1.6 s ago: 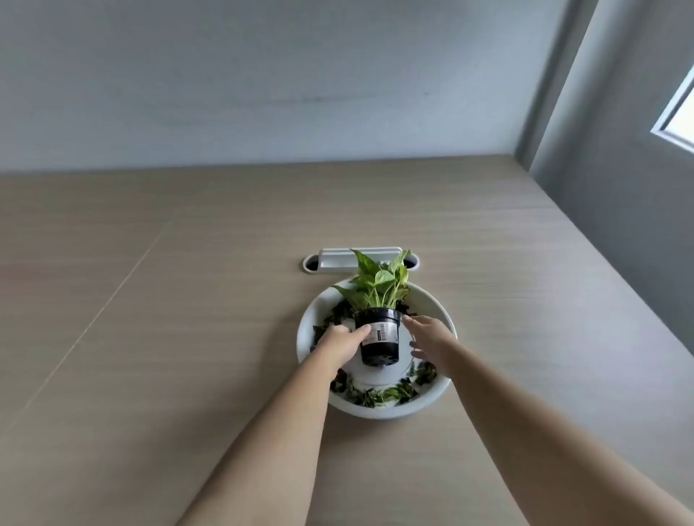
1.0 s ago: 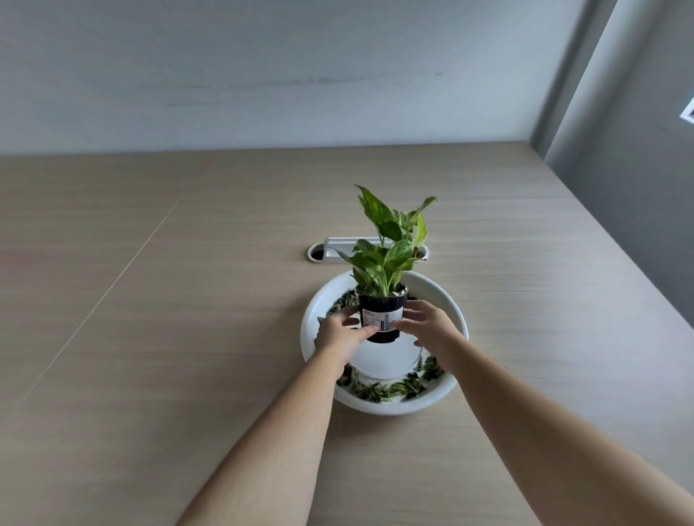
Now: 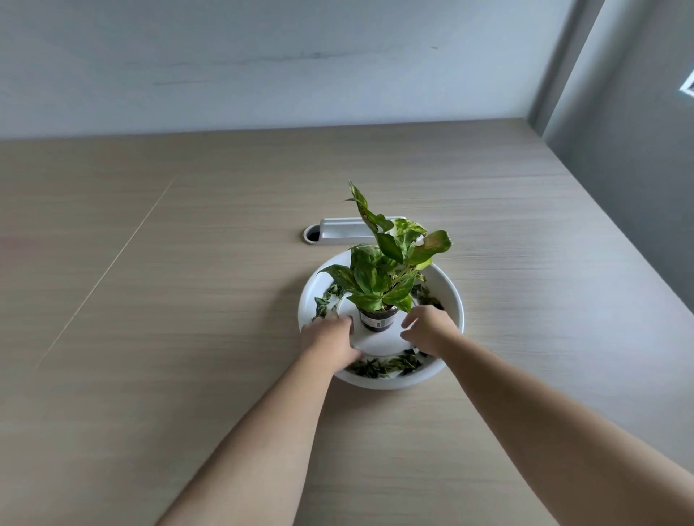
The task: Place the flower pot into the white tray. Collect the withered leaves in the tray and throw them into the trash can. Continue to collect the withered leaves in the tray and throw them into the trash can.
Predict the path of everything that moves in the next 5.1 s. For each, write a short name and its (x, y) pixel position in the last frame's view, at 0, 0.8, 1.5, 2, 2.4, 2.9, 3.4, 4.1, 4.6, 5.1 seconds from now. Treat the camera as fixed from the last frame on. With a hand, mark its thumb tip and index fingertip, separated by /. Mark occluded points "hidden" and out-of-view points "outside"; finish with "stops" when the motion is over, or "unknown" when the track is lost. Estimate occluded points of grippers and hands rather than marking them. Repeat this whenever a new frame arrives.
bunch of withered leaves: (362, 367) (363, 351) (606, 422) outside outside outside hidden hidden hidden hidden
bunch of withered leaves: (411, 359) (391, 356) outside hidden outside hidden hidden hidden hidden hidden
bunch of withered leaves: hidden (383, 365) (383, 365) (383, 365) (383, 365) (383, 365) (383, 365) (383, 365) (396, 367) (366, 346)
left hand: (366, 349)/(347, 330) (362, 347)/(363, 344) (576, 404)/(581, 406) outside outside outside outside (394, 376)/(380, 353) (387, 367)/(398, 369) (368, 344)/(369, 340)
right hand: (403, 332)/(405, 327) (405, 350)/(399, 347) (661, 416)/(680, 418) outside outside outside outside (419, 348)/(412, 338) (416, 355)/(414, 345) (423, 339)/(413, 339)

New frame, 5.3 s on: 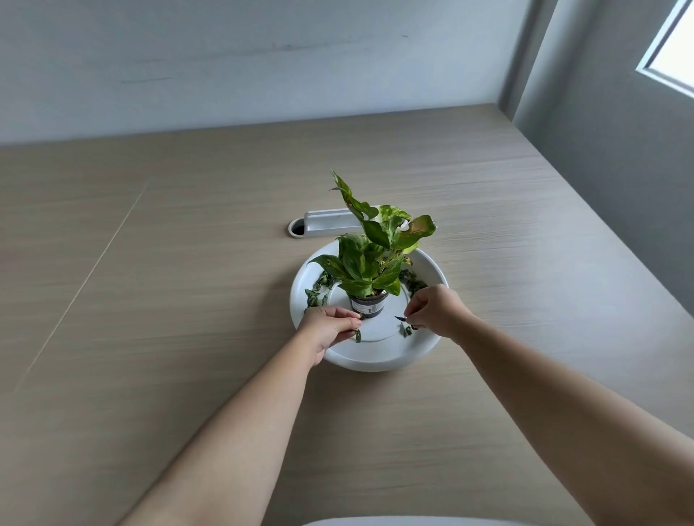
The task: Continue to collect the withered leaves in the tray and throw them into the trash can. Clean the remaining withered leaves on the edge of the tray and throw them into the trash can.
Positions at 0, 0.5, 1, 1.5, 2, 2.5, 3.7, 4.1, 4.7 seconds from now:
bunch of withered leaves: (358, 331) (596, 380) outside outside hidden hidden hidden hidden hidden
bunch of withered leaves: (403, 320) (645, 385) outside outside hidden hidden hidden hidden hidden
bunch of withered leaves: (319, 320) (319, 320) (319, 320) (319, 320) (319, 320) (319, 320) (326, 324) (336, 336) (353, 330)
bunch of withered leaves: hidden (407, 330) (407, 330) (407, 330) (407, 330) (407, 330) (405, 328) (404, 332) (452, 327)
left hand: (359, 327)/(358, 320) (594, 376)/(603, 372) outside outside outside (666, 418)/(650, 417) (331, 334)/(332, 322) (325, 331)/(334, 339) (356, 334)/(354, 330)
right hand: (414, 321)/(407, 319) (669, 395)/(661, 390) outside outside outside outside (412, 327)/(411, 323) (412, 330)/(404, 334) (459, 326)/(451, 326)

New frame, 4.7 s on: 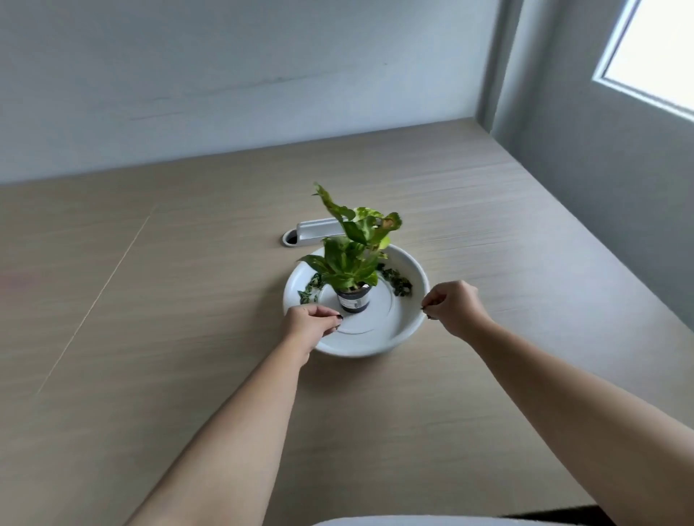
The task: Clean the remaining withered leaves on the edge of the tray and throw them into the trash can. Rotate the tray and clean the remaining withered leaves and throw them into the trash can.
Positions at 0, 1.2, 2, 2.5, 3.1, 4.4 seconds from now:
bunch of withered leaves: (337, 320) outside hidden hidden hidden hidden
bunch of withered leaves: (426, 312) outside hidden hidden hidden hidden
left hand: (340, 323)/(337, 318) outside outside (351, 372)/(343, 349) (327, 348)/(334, 338) (341, 347)/(332, 338)
right hand: (431, 310)/(424, 310) outside outside (455, 357)/(445, 352) (409, 328)/(393, 328) (397, 318)/(380, 321)

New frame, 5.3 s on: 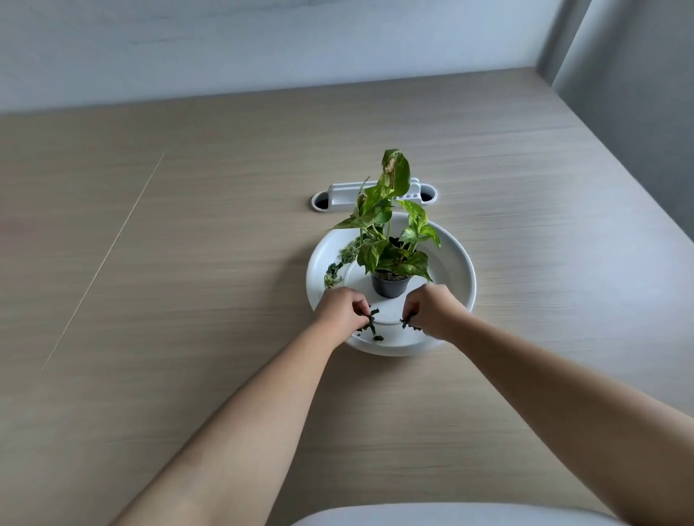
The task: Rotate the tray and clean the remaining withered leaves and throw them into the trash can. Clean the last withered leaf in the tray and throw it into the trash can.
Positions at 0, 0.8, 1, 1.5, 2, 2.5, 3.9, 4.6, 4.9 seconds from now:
bunch of withered leaves: (369, 322) (629, 364) outside outside hidden hidden hidden hidden hidden
bunch of withered leaves: (410, 321) outside outside outside hidden hidden hidden hidden hidden
bunch of withered leaves: hidden (354, 326) (354, 326) (354, 326) (354, 326) (354, 326) (354, 326) (354, 326) (362, 338)
left hand: (365, 318)/(367, 315) (618, 364)/(627, 363) outside outside outside outside (346, 346)/(343, 328) (356, 366)/(342, 348) (375, 349)/(360, 330)
right hand: (419, 317)/(407, 321) outside outside outside outside outside (433, 317)/(412, 314) (433, 320)/(407, 320) (437, 307)/(422, 306)

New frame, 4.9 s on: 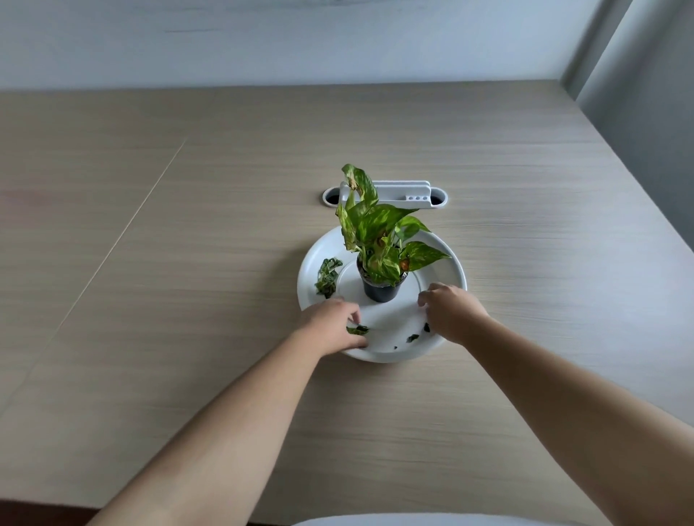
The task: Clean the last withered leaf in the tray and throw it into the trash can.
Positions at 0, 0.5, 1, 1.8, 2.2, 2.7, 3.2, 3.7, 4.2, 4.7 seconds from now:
bunch of withered leaves: (357, 330) (366, 333) (336, 307) (332, 305) (331, 304) (332, 305) (336, 304) (486, 344) outside outside
small withered leaf scraps: (413, 337) (419, 331) (394, 339) (403, 325) (392, 344) (393, 341) (411, 311) (577, 359) outside outside
left hand: (370, 343)/(358, 324) (351, 331)/(363, 332) (338, 316)/(340, 315) (335, 311)/(338, 313) (335, 311)/(337, 311) (335, 312)/(339, 312) (339, 310)/(342, 310) (481, 346)/(489, 349) outside outside
right hand: (435, 308)/(421, 306) (429, 322)/(421, 323) (402, 338)/(391, 341) (407, 327)/(402, 333) (401, 323)/(390, 326) (402, 341)/(395, 340) (417, 314)/(410, 315) (583, 362)/(571, 362) outside outside

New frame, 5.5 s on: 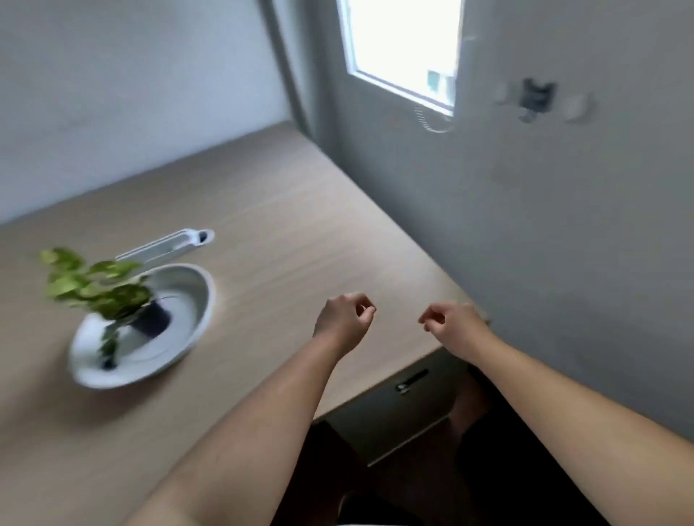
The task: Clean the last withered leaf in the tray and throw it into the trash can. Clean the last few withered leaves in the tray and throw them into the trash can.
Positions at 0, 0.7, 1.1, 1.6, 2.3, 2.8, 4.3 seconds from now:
bunch of withered leaves: (108, 351) (108, 351) (108, 351) (108, 351) (108, 351) (167, 364) (100, 354)
left hand: (373, 307)/(374, 312) (86, 394)/(97, 369) (141, 386)/(143, 359) (129, 383)/(137, 370) (129, 368)/(123, 368) (141, 369)/(151, 359) (80, 365)/(67, 362)
right hand: (427, 320)/(417, 325) (152, 364)/(147, 355) (193, 335)/(181, 325) (205, 317)/(194, 327) (192, 321)/(177, 333) (169, 353)/(160, 352) (142, 365)/(138, 373)

